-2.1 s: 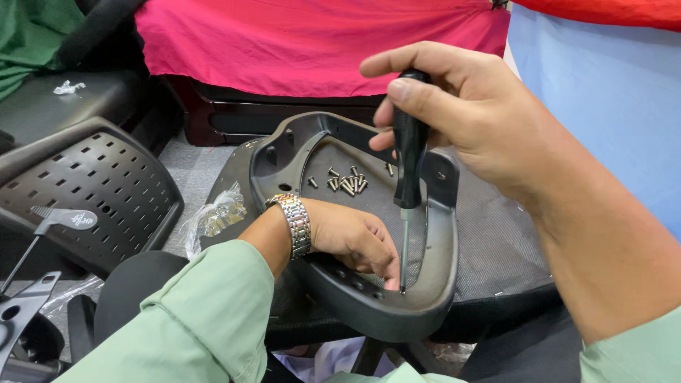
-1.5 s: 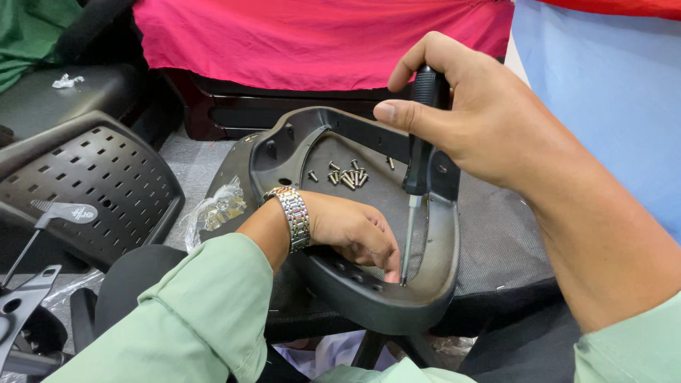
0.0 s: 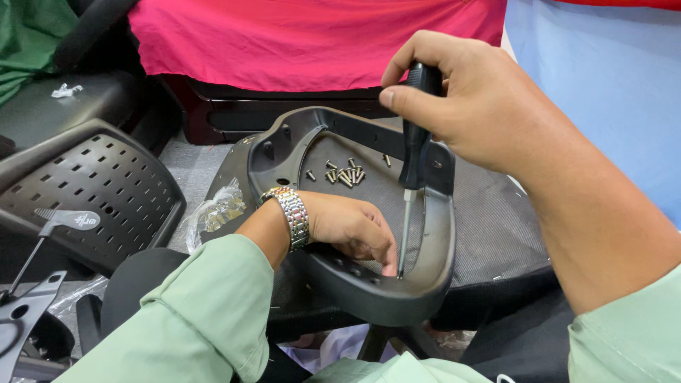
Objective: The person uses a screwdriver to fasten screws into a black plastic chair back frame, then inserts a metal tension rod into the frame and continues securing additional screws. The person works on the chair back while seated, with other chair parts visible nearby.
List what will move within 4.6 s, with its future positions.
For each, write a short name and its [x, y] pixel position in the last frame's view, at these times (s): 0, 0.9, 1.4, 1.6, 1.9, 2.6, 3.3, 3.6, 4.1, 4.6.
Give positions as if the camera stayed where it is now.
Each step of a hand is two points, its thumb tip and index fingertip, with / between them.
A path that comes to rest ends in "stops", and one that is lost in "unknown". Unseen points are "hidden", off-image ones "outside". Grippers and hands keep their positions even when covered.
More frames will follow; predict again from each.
black-handled screwdriver: [412, 170] [381, 157] [510, 199] [512, 208] [498, 217] [483, 211] [442, 199] [438, 206] [515, 226] [519, 225]
small silver screw: hidden [347, 169] [424, 150] [420, 156] [415, 164] [403, 156] [423, 225] [424, 231] stops
left hand: [389, 259]/[389, 279] [306, 126]/[354, 122] [423, 146]/[430, 172] [419, 143]/[424, 166] [412, 153]/[411, 172] [399, 139]/[378, 166] [422, 232]/[406, 230] [420, 234]/[407, 234] [422, 235]/[406, 234] [422, 230]/[414, 244]
right hand: [392, 101]/[395, 93] [359, 175]/[354, 163] [426, 151]/[424, 153] [427, 154]/[427, 157] [419, 169]/[428, 163] [405, 159]/[412, 150] [424, 226]/[419, 217] [426, 235]/[417, 228] [420, 239]/[423, 226] [429, 234]/[430, 230]

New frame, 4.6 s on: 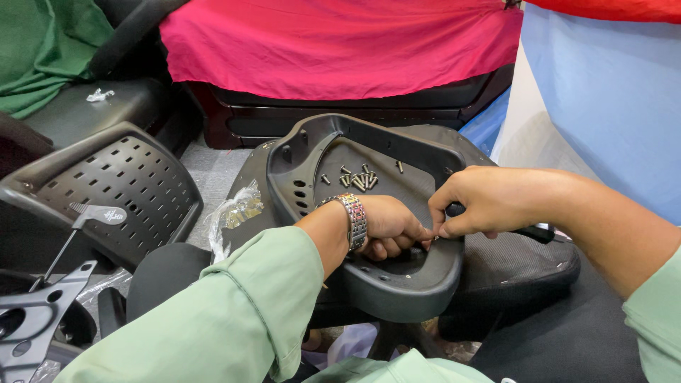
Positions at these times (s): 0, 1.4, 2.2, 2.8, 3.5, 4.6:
black-handled screwdriver: [530, 231] [445, 154] [451, 154] [436, 157] [432, 162] [449, 163]
right hand: [439, 238]/[441, 234] [425, 100]/[429, 84] [449, 96]/[442, 93] [417, 101]/[400, 78] [402, 103]/[386, 110] [442, 109]/[448, 109]

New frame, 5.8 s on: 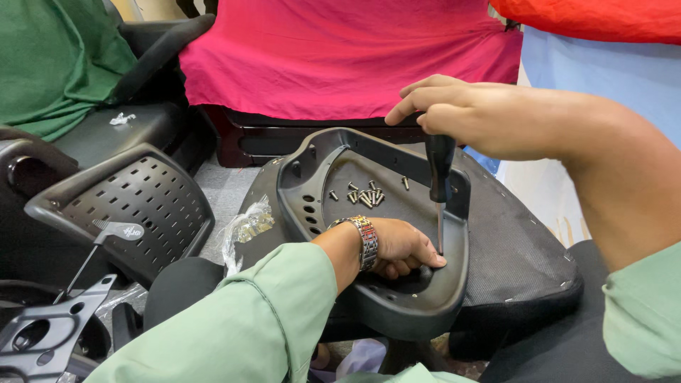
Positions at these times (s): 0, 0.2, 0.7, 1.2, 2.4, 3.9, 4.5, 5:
black-handled screwdriver: [438, 181] [441, 180] [455, 185] [447, 183] [447, 178] hidden [508, 224] [531, 232]
small silver screw: hidden hidden hidden hidden hidden hidden [421, 178] [443, 182]
left hand: [445, 260]/[430, 260] [445, 261]/[430, 260] [449, 261]/[421, 256] [459, 265]/[426, 268] [458, 266]/[426, 268] [376, 170]/[409, 187] [416, 176]/[428, 190] [441, 175]/[445, 192]
right hand: [405, 120]/[371, 123] [427, 127]/[407, 131] [436, 110]/[402, 95] [414, 127]/[379, 114] [439, 145]/[435, 128] [389, 207]/[384, 193] [426, 176]/[424, 182] [451, 181]/[447, 186]

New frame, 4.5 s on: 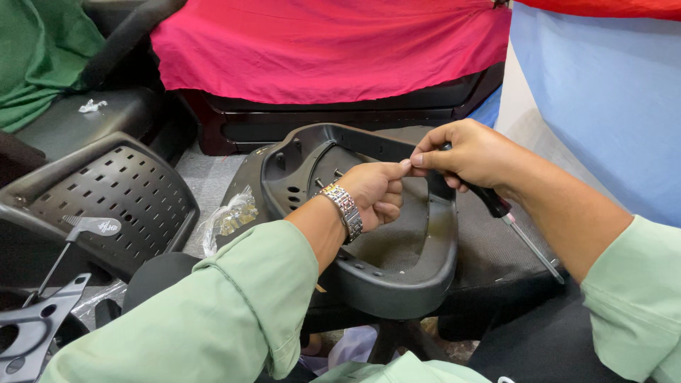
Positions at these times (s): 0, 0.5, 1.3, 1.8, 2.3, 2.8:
black-handled screwdriver: [498, 207] [520, 215] [524, 218] hidden hidden hidden
small silver screw: [411, 163] [433, 166] [437, 178] [434, 193] [436, 202] [437, 203]
left hand: [405, 160]/[418, 175] [431, 159]/[435, 176] [435, 176]/[437, 188] [425, 195]/[428, 205] [436, 203]/[424, 207] [441, 209]/[426, 210]
right hand: [416, 160]/[414, 167] [441, 165]/[437, 170] [438, 175]/[437, 180] [443, 197]/[442, 189] [439, 195]/[441, 188] [443, 200]/[439, 194]

